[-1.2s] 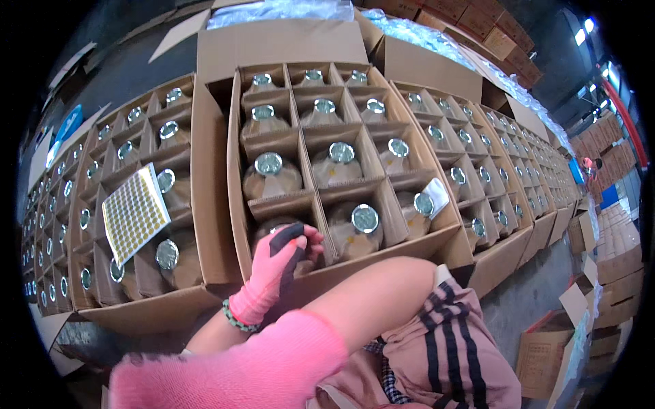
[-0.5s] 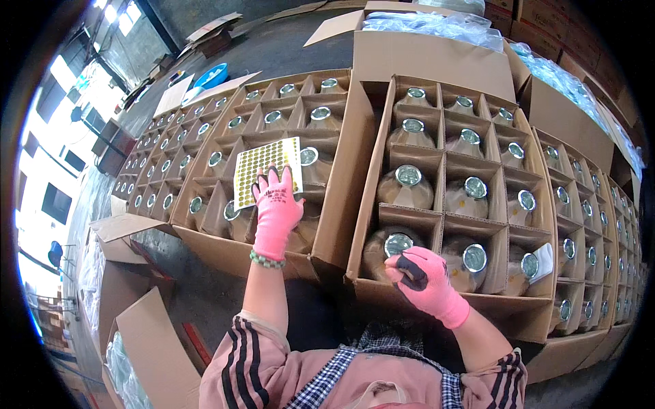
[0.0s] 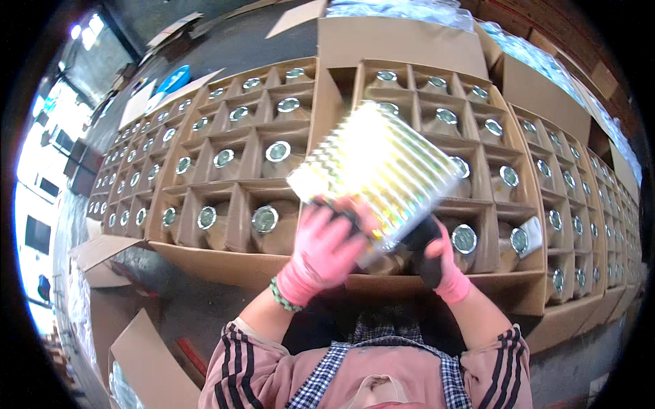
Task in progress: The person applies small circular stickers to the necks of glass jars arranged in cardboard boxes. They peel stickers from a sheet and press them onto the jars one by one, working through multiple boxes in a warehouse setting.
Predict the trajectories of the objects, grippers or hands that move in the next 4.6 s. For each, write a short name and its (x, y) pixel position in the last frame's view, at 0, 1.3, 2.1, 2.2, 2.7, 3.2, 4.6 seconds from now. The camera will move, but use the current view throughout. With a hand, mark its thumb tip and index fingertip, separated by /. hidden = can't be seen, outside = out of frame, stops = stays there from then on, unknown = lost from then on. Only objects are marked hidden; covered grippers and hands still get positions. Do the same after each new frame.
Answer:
sheet of round gold stickers: (375, 176) (429, 283) (417, 277) (416, 290) (410, 260) (404, 261) (372, 270)
left hand: (344, 239)/(358, 219) (380, 283)/(371, 219) (389, 317)/(387, 282) (382, 322)/(390, 296) (375, 288)/(378, 271) (379, 289)/(383, 274) (388, 265)/(385, 257)
right hand: (417, 248)/(400, 215) (421, 294)/(414, 273) (425, 298)/(418, 279) (421, 309)/(414, 291) (409, 282)/(410, 258) (406, 283)/(406, 271) (421, 268)/(418, 258)

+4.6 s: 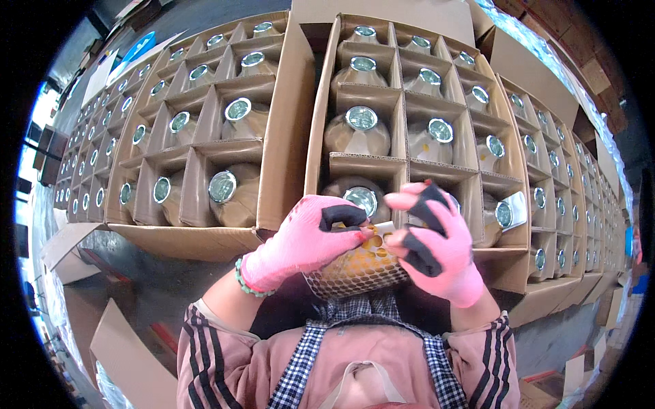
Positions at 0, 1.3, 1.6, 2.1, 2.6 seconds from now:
sheet of round gold stickers: (358, 264) (334, 256) (334, 259) (359, 258) (357, 285)
small round gold sticker: (388, 237) hidden (345, 144) stops
left hand: (366, 237)/(361, 227) (362, 232)/(362, 223) (362, 236)/(362, 226) (353, 244)/(355, 230) (354, 254)/(354, 244)
right hand: (405, 242)/(403, 231) (353, 123)/(358, 105) (378, 244)/(380, 220) (397, 244)/(398, 229) (405, 266)/(403, 249)

